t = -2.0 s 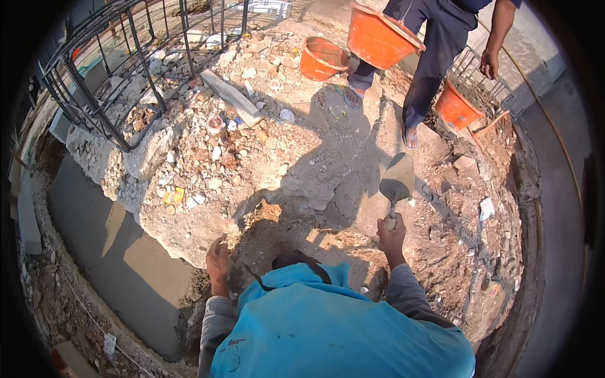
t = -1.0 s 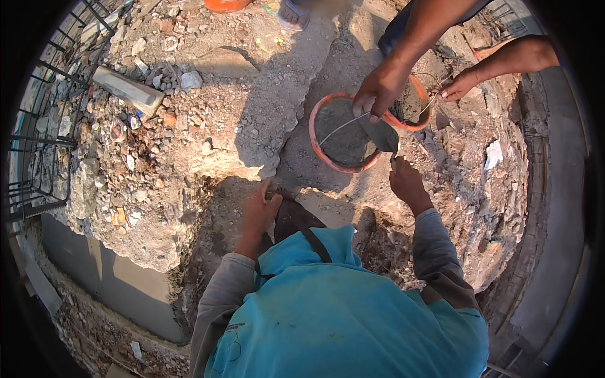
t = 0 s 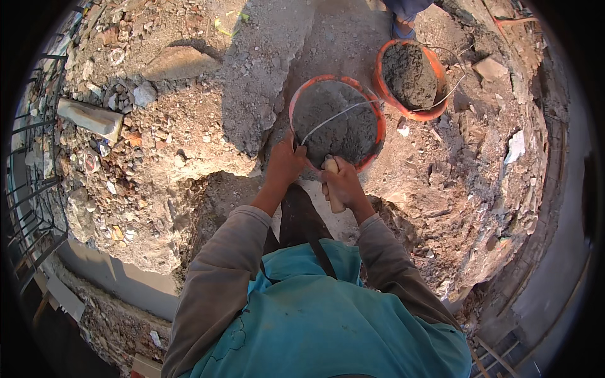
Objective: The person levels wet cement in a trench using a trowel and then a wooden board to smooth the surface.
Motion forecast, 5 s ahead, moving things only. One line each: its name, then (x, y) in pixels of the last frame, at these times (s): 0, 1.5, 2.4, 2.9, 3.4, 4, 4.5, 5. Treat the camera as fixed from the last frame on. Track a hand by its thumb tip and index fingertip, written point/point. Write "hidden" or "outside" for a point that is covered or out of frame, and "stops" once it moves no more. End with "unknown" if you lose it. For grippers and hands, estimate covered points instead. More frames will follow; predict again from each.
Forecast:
metal trowel with wooden handle: (330, 161) (107, 286) (277, 218) (410, 132) (365, 143) (332, 155) (370, 159) (293, 260)
left hand: (302, 150)/(295, 138) (194, 324)/(191, 324) (196, 283)/(192, 276) (279, 204)/(270, 185) (307, 150)/(295, 134) (304, 156)/(296, 139) (248, 209)/(232, 191) unknown
right hand: (322, 174)/(325, 171) (110, 287)/(112, 284) (307, 247)/(308, 240) (419, 175)/(425, 167) (374, 168)/(376, 153) (326, 165)/(327, 164) (368, 177)/(367, 172) (312, 279)/(310, 273)

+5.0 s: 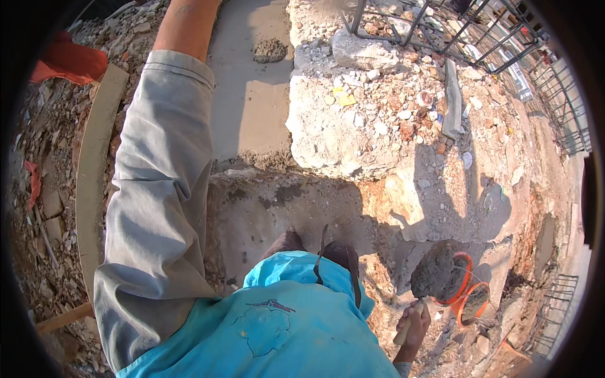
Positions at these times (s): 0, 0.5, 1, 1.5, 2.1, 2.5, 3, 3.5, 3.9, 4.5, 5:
metal trowel with wooden handle: (425, 291) (304, 69) (278, 71) (276, 51) (280, 56) (271, 69) (278, 34) (275, 33) (276, 33) (277, 26) (249, 40)
right hand: (413, 308)/(413, 305) (310, 80)/(312, 83) (293, 88)/(293, 77) (285, 64)/(284, 55) (286, 52)/(289, 53) (273, 81)/(278, 77) (274, 43)/(278, 37) (270, 38)/(276, 36) (276, 40)/(280, 38) (274, 34)/(278, 28) (256, 46)/(258, 43)

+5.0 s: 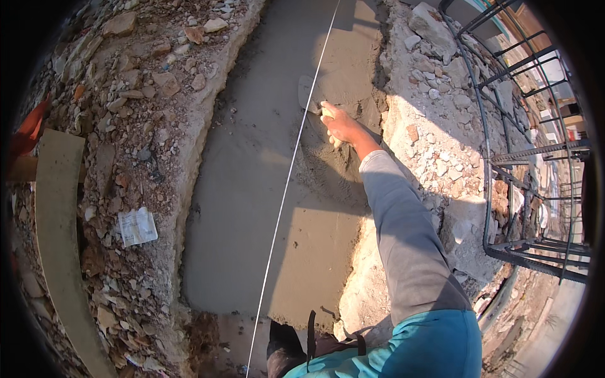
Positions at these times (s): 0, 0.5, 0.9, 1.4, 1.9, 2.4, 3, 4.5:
metal trowel with wooden handle: (313, 99) (294, 162) (357, 177) (352, 235) (351, 182) (353, 153) (321, 116) (328, 240)
left hand: (146, 375)/(122, 370) (144, 367)/(120, 363) outside (141, 375)/(119, 373) (139, 377)/(116, 375) outside outside outside
right hand: (324, 121)/(324, 108) (323, 185)/(315, 165) (376, 207)/(373, 184) (361, 268)/(364, 244) (353, 218)/(356, 194) (344, 191)/(354, 171) (322, 141)/(325, 124) (361, 257)/(347, 239)

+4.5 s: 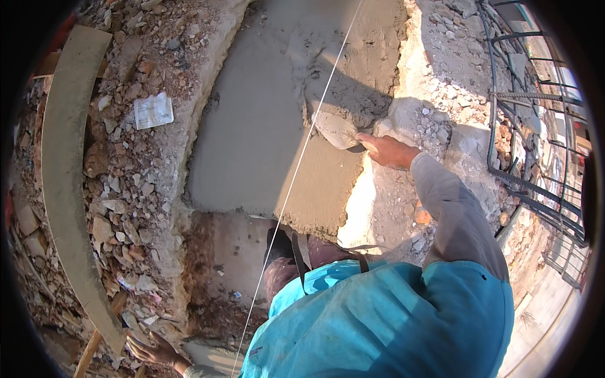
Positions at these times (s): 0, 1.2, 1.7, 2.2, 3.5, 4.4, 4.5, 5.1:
metal trowel with wooden handle: (341, 133) (436, 222) (436, 222) (436, 222) hidden hidden hidden hidden
long wooden float board: (509, 227) (509, 227) (494, 257) (385, 167) (379, 43) (363, 39) (360, 42) (372, 40)
left hand: (147, 330)/(127, 336) (113, 247)/(85, 245) (99, 229)/(75, 208) (56, 149)/(36, 132) (60, 156)/(39, 156) (55, 177)/(39, 167) (55, 178)/(38, 167) (57, 170)/(36, 156)
right hand: (372, 154)/(359, 136) (434, 239)/(449, 232) (486, 263)/(490, 265) (377, 183)/(398, 166) (377, 45)/(391, 34) (366, 44)/(373, 26) (365, 46)/(371, 27) (364, 47)/(379, 32)

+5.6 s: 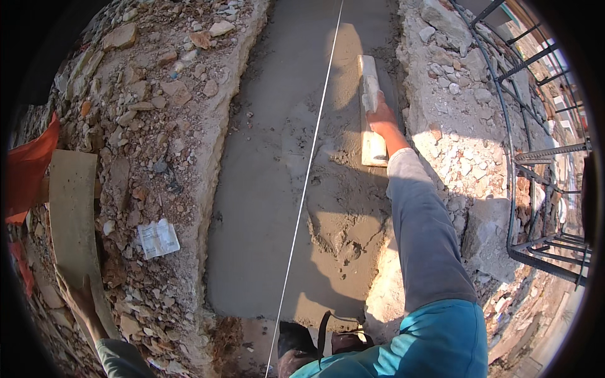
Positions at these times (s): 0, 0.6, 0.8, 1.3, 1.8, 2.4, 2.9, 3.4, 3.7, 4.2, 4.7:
long wooden float board: (372, 110) (343, 127) (314, 157) (324, 160) (314, 174) (352, 98) (349, 120) (323, 171) (311, 135) (322, 141) (314, 143)
right hand: (362, 116)/(373, 94) (344, 134)/(352, 107) (324, 167)/(327, 136) (320, 171)/(338, 148) (330, 184)/(315, 164) (353, 101)/(353, 77) (345, 128)/(348, 102) (336, 182)/(331, 154) (316, 147)/(313, 122) (330, 147)/(327, 120) (327, 156)/(321, 127)

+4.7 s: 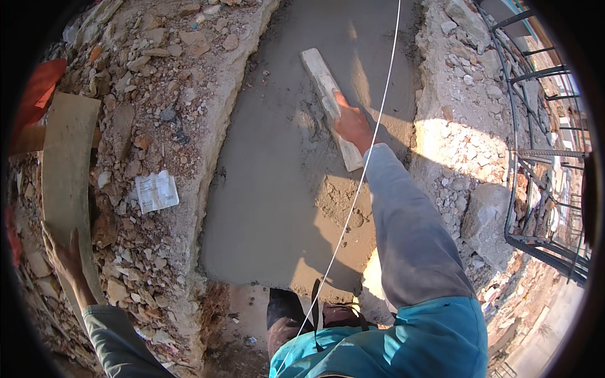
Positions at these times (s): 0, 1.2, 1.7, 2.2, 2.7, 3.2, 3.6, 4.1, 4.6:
long wooden float board: (332, 108) (350, 121) (328, 113) (345, 108) (345, 134) (352, 150) (381, 166) (394, 132) (385, 152)
right hand: (343, 122)/(340, 93) (353, 136)/(358, 107) (339, 126)/(335, 99) (346, 123)/(349, 96) (355, 150)/(360, 122) (355, 165)/(370, 139) (376, 178)/(394, 155) (387, 145)/(403, 125) (380, 163)/(398, 140)

